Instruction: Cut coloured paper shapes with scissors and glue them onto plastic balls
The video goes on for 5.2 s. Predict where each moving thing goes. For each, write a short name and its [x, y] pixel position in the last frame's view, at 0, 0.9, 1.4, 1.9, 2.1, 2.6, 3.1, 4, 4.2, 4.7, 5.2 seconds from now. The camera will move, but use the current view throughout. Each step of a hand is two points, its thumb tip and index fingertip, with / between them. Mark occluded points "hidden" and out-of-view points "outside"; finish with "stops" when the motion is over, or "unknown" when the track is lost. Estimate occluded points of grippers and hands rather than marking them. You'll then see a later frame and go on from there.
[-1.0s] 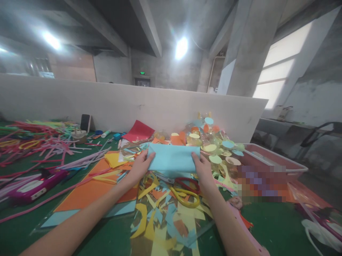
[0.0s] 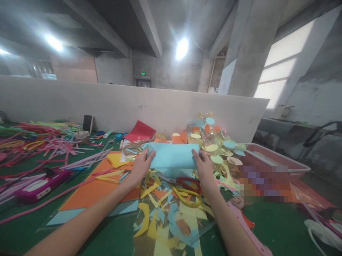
light blue paper sheet: [173, 156] [180, 154] [175, 152] [172, 153] [171, 154] [165, 148] [177, 152] [177, 157] [177, 156] [175, 156] [172, 157]
left hand: [156, 152]/[151, 157] [163, 154]/[161, 158] [158, 153]/[155, 158] [157, 151]/[154, 156] [156, 151]/[154, 154] [148, 148]/[148, 150] [157, 152]/[155, 153] [162, 159]/[157, 166] [162, 159]/[158, 166] [163, 159]/[159, 163] [169, 167]/[161, 171]
right hand: [194, 150]/[193, 152] [159, 170]/[163, 181] [169, 162]/[174, 175] [176, 158]/[177, 170] [184, 154]/[183, 164] [190, 153]/[188, 160] [180, 157]/[179, 167] [188, 155]/[188, 161] [188, 156]/[187, 160] [187, 154]/[186, 156] [176, 156]/[183, 152]

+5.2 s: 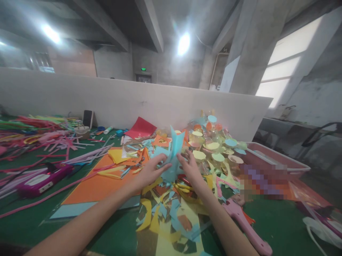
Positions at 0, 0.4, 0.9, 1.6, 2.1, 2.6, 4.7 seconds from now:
light blue paper sheet: [174, 154] [182, 155] [181, 156] [178, 155] [176, 157] [165, 144] [153, 132]
yellow-handled scissors: [183, 190] [183, 190] [183, 190] [183, 190] [183, 190] [183, 190] [180, 173]
left hand: [170, 164]/[163, 167] [173, 169]/[171, 171] [164, 157]/[161, 155] [159, 155]/[164, 151] [163, 156]/[162, 156] [149, 145]/[149, 144] [139, 141]/[137, 136]
right hand: [178, 153]/[185, 149] [188, 155]/[186, 154] [191, 156]/[193, 150] [191, 155]/[191, 149] [191, 155]/[190, 149] [189, 168]/[187, 171] [175, 175]/[182, 179]

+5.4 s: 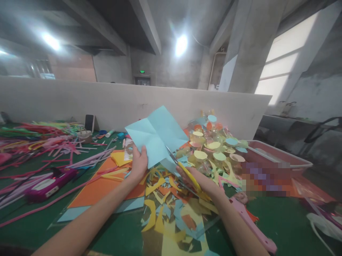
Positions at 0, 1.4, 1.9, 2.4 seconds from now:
light blue paper sheet: [157, 135] [164, 139] [163, 140] [167, 142]
left hand: [144, 146]/[140, 139] [149, 146]/[148, 142] [149, 146]/[147, 141] [152, 148]/[152, 144]

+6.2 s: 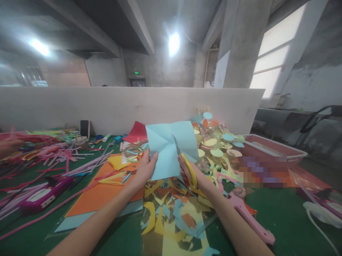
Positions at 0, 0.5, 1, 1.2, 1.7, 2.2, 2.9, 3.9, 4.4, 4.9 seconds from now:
light blue paper sheet: [170, 148] [170, 149] [171, 150] [171, 150] [173, 152] [173, 153] [173, 155] stops
right hand: [176, 157]/[185, 171] [177, 158]/[185, 169] [178, 156]/[185, 167] [178, 155]/[185, 169] [180, 152]/[185, 168] stops

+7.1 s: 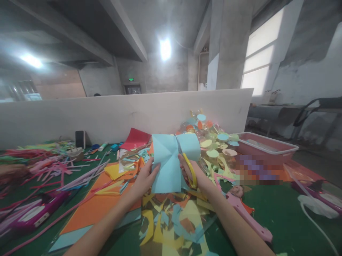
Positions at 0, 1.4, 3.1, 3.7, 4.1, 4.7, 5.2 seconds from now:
light blue paper sheet: [167, 162] [151, 152] [171, 174] [173, 182] [176, 187] [165, 170] [165, 171]
yellow-handled scissors: [184, 157] [179, 181] hidden hidden hidden hidden hidden
light blue paper half-sheet: hidden [190, 153] [173, 153] stops
left hand: [160, 165]/[160, 163] [148, 155]/[146, 153] unknown
right hand: [177, 155]/[182, 169] [174, 175]/[180, 177] [175, 160]/[178, 167] [177, 162]/[178, 170] [174, 168]/[175, 175] [174, 166]/[176, 169] [180, 162]/[179, 164]

